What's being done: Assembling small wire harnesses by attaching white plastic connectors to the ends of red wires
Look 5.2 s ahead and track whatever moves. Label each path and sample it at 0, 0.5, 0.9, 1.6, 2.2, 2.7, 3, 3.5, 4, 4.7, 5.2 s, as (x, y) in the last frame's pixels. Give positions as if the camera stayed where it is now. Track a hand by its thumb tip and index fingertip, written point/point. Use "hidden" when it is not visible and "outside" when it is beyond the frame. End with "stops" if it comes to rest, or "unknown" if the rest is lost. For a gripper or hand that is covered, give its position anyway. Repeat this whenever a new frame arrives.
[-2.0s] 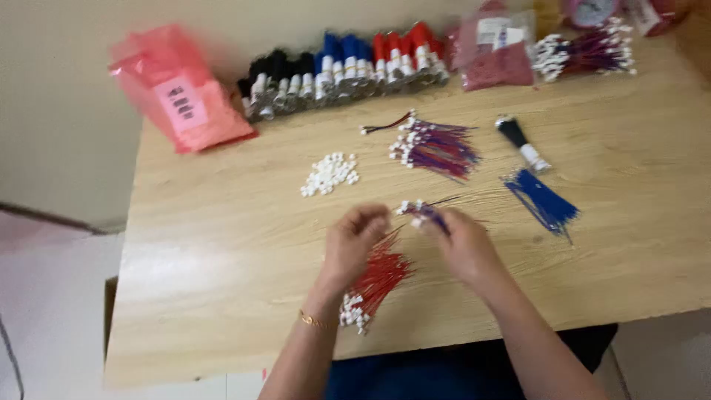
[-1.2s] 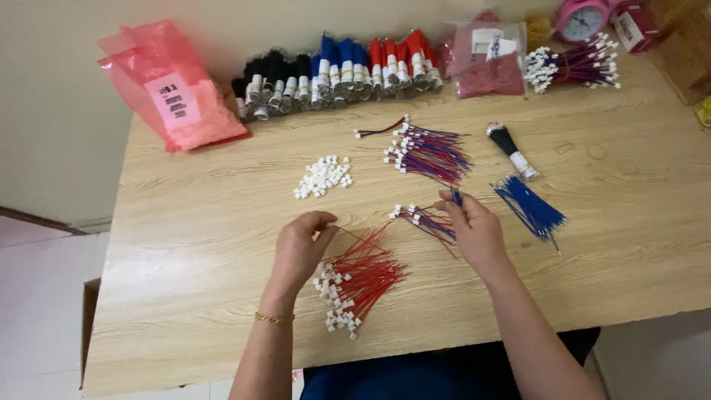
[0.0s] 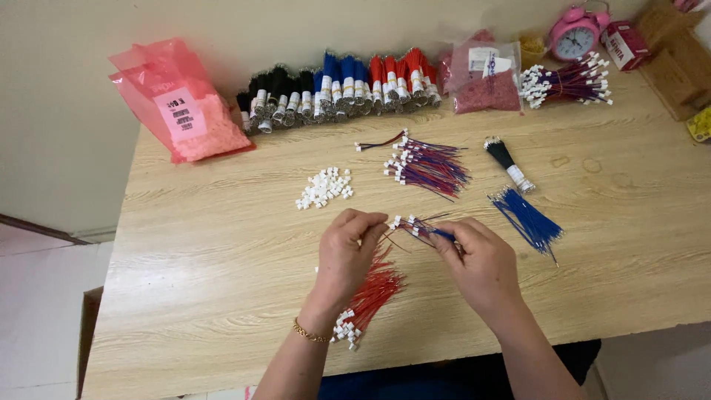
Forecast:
small bunch of blue wires: (442, 234) (433, 240) (434, 243) (432, 242) (426, 237) (455, 209) (444, 220) (435, 228) (442, 245) (429, 248) (429, 249)
red wire with white connector: (391, 239) (415, 253) (412, 243) (412, 243) (417, 238) (426, 237) hidden hidden hidden hidden hidden
red wire with white connector: hidden hidden hidden hidden hidden (336, 266) (330, 266) (343, 232) (398, 235) (401, 245) (403, 245)
left hand: (385, 224)/(386, 217) (408, 237)/(410, 231) (400, 240)/(408, 229) (401, 239)/(407, 229) (392, 237)/(395, 222) (327, 271)/(326, 266) (322, 272)/(319, 267) (329, 244)/(329, 233) (404, 241)/(403, 225) (402, 249)/(403, 230) (403, 248)/(403, 231)
right hand: (434, 235)/(433, 229) (421, 238)/(421, 234) (422, 244)/(427, 240) (421, 244)/(426, 243) (417, 240)/(421, 234) (445, 212)/(443, 212) (438, 222)/(436, 223) (424, 235)/(420, 234) (424, 241)/(422, 239) (418, 250)/(421, 246) (421, 252)/(421, 247)

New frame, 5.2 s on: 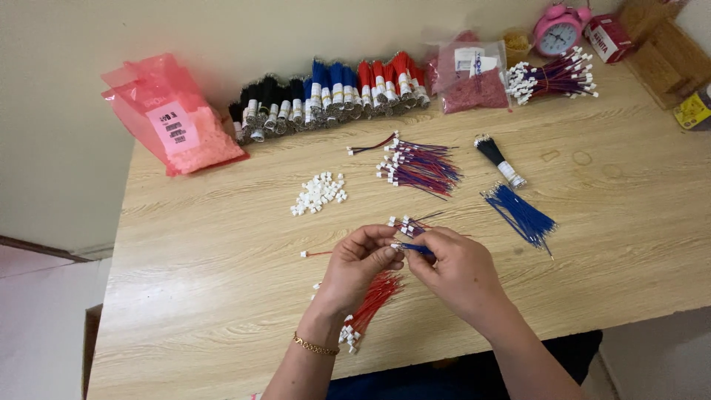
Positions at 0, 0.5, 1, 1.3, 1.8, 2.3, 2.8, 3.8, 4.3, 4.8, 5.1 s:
small bunch of blue wires: (420, 249) (417, 251) (427, 244) (430, 238) (518, 218) (439, 227) (427, 219) (440, 223) (437, 232) (436, 234) (432, 238)
red wire with white connector: (394, 247) (393, 244) (405, 238) (409, 234) (423, 236) hidden hidden hidden hidden hidden hidden
red wire with white connector: (320, 253) (320, 253) (320, 253) (320, 253) (320, 253) (323, 242) (317, 214) (399, 226) (399, 227) (400, 227) (408, 229)
left hand: (395, 250)/(394, 233) (394, 248)/(392, 230) (401, 246)/(399, 232) (410, 240)/(406, 226) (392, 231)/(393, 220) (314, 249)/(310, 236) (315, 232)/(318, 225) (404, 229)/(406, 230) (398, 233)/(402, 221) (399, 234)/(402, 222) (405, 235)/(408, 224)
right hand: (412, 252)/(412, 248) (406, 250)/(406, 247) (410, 245)/(406, 236) (416, 240)/(414, 237) (511, 220)/(498, 215) (427, 231)/(425, 226) (412, 223)/(404, 227) (423, 223)/(421, 228) (417, 234)/(414, 231) stops

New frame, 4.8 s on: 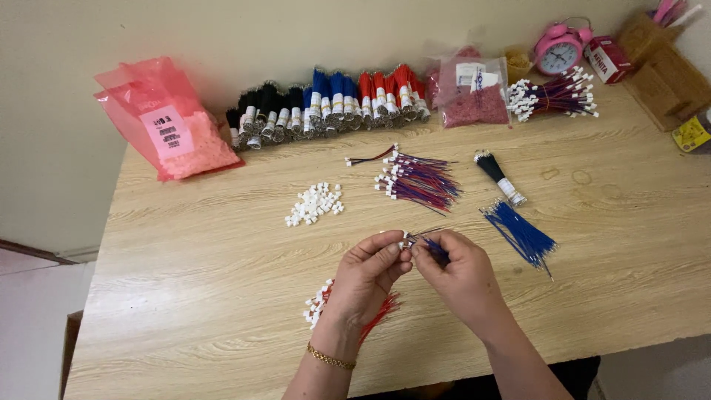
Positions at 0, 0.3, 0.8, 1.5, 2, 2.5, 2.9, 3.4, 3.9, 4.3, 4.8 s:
small bunch of blue wires: (437, 251) (432, 254) (428, 235) (448, 231) (435, 251) (438, 252) (433, 255) (430, 256) (429, 254) (424, 255) (421, 255)
red wire with white connector: hidden hidden hidden (334, 263) (402, 247) (406, 250) (398, 250) stops
left hand: (398, 250)/(401, 237) (404, 250)/(407, 239) (349, 266)/(344, 245) (323, 271)/(322, 264) (397, 251)/(403, 241) (404, 255)/(406, 251) (396, 250)/(399, 243) (394, 253)/(394, 241) (396, 255)/(396, 240) stops
right hand: (417, 253)/(416, 249) (412, 252)/(419, 248) (423, 238)/(427, 241) (444, 234)/(440, 220) (416, 254)/(414, 254) (417, 252)/(414, 249) (414, 255)/(414, 254) (411, 256)/(412, 255) (413, 254)/(415, 257) (408, 254)/(413, 258) (408, 253)/(409, 256)

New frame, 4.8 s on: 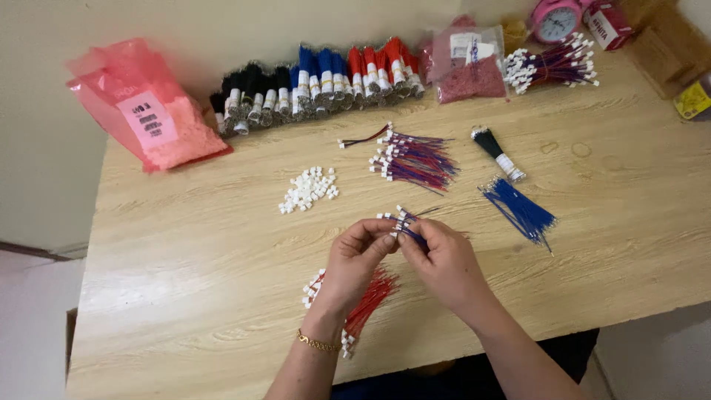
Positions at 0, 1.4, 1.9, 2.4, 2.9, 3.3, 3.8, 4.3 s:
small bunch of blue wires: (417, 238) (408, 235) (410, 240) (415, 253) (425, 250) (421, 251) (415, 237) (434, 214)
red wire with white connector: hidden (313, 274) (350, 240) (387, 246) (386, 248) (387, 251) (399, 236) (411, 234)
left hand: (396, 237)/(396, 223) (299, 286)/(301, 278) (349, 251)/(350, 234) (387, 250)/(388, 246) (379, 250)/(385, 243) (380, 252)/(386, 245) (373, 240)/(374, 224) (331, 278)/(321, 267)
right hand: (403, 236)/(404, 239) (409, 243)/(400, 237) (401, 248)/(399, 235) (404, 255)/(399, 248) (403, 252)/(405, 253) (402, 252)/(405, 255) (403, 237)/(402, 235) (428, 221)/(424, 219)

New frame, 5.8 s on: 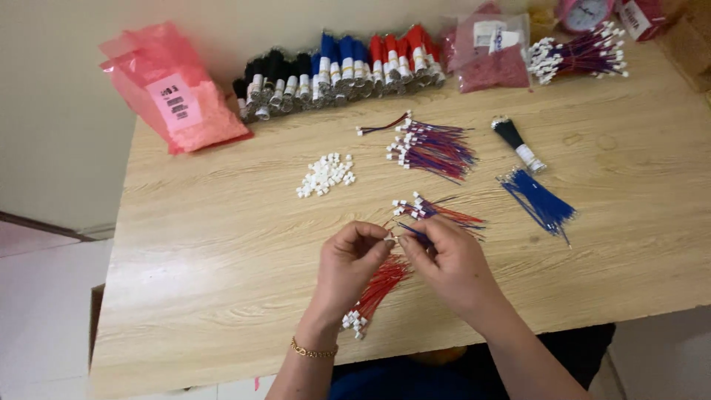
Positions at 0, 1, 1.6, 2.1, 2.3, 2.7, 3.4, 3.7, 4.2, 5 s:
small bunch of blue wires: (418, 234) (420, 236) (420, 237) (418, 237) (432, 226) (437, 205) (423, 227) (420, 228) (410, 235) (408, 246)
red wire with white connector: (389, 237) (396, 242) (400, 245) (404, 244) (421, 227) (427, 217) hidden hidden hidden hidden
red wire with white connector: hidden hidden hidden hidden hidden hidden (340, 257) (341, 257) (346, 233) (398, 244)
left hand: (391, 244)/(385, 234) (394, 245)/(392, 237) (394, 247)/(394, 240) (403, 247)/(403, 240) (369, 232)/(371, 219) (336, 266)/(330, 252) (327, 267)/(324, 262) (327, 268)/(328, 260) (325, 241)/(325, 225) (399, 247)/(396, 242)
right hand: (403, 239)/(405, 234) (412, 245)/(417, 241) (417, 249)/(419, 245) (411, 248)/(418, 245) (418, 224)/(420, 227) (436, 207)/(434, 206) (420, 227)/(418, 222) (417, 237)/(416, 231) (410, 240)/(407, 234) (408, 249)/(406, 249)

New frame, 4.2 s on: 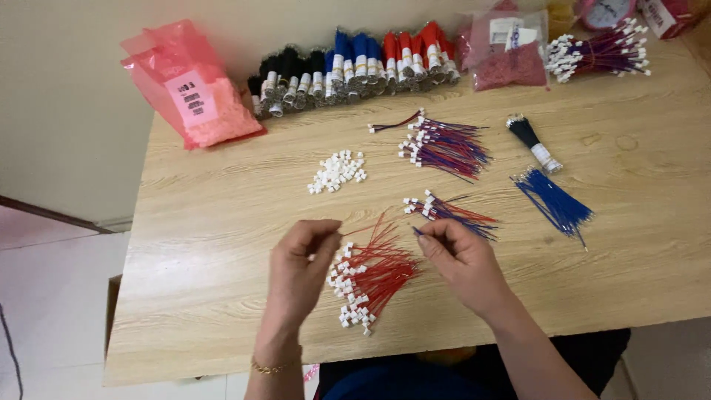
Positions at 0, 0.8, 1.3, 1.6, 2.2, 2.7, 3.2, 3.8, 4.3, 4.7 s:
small bunch of blue wires: (422, 233) (421, 244) (428, 240) (437, 242) (432, 245) (434, 244) (433, 243) (429, 243) (432, 244) (446, 209)
red wire with white connector: (358, 230) (410, 243) (410, 241) (400, 240) (408, 243) (404, 244) (405, 245) (406, 244) (409, 241) (438, 222)
left hand: (337, 238)/(338, 222) (411, 246)/(408, 241) (407, 245)/(407, 240) (403, 245)/(400, 229) (404, 245)/(397, 229) (399, 248)/(389, 228) (401, 249)/(391, 232) (404, 249)/(393, 231) (407, 245)/(399, 225) (351, 253)/(346, 238)
right hand: (422, 238)/(420, 233) (420, 247)/(418, 247) (420, 247)/(420, 246) (425, 247)/(427, 244) (422, 248)/(424, 246) (420, 252)/(423, 251) (421, 250)/(423, 253) (421, 249)/(425, 253) (417, 244)/(422, 244) (444, 214)/(444, 210)

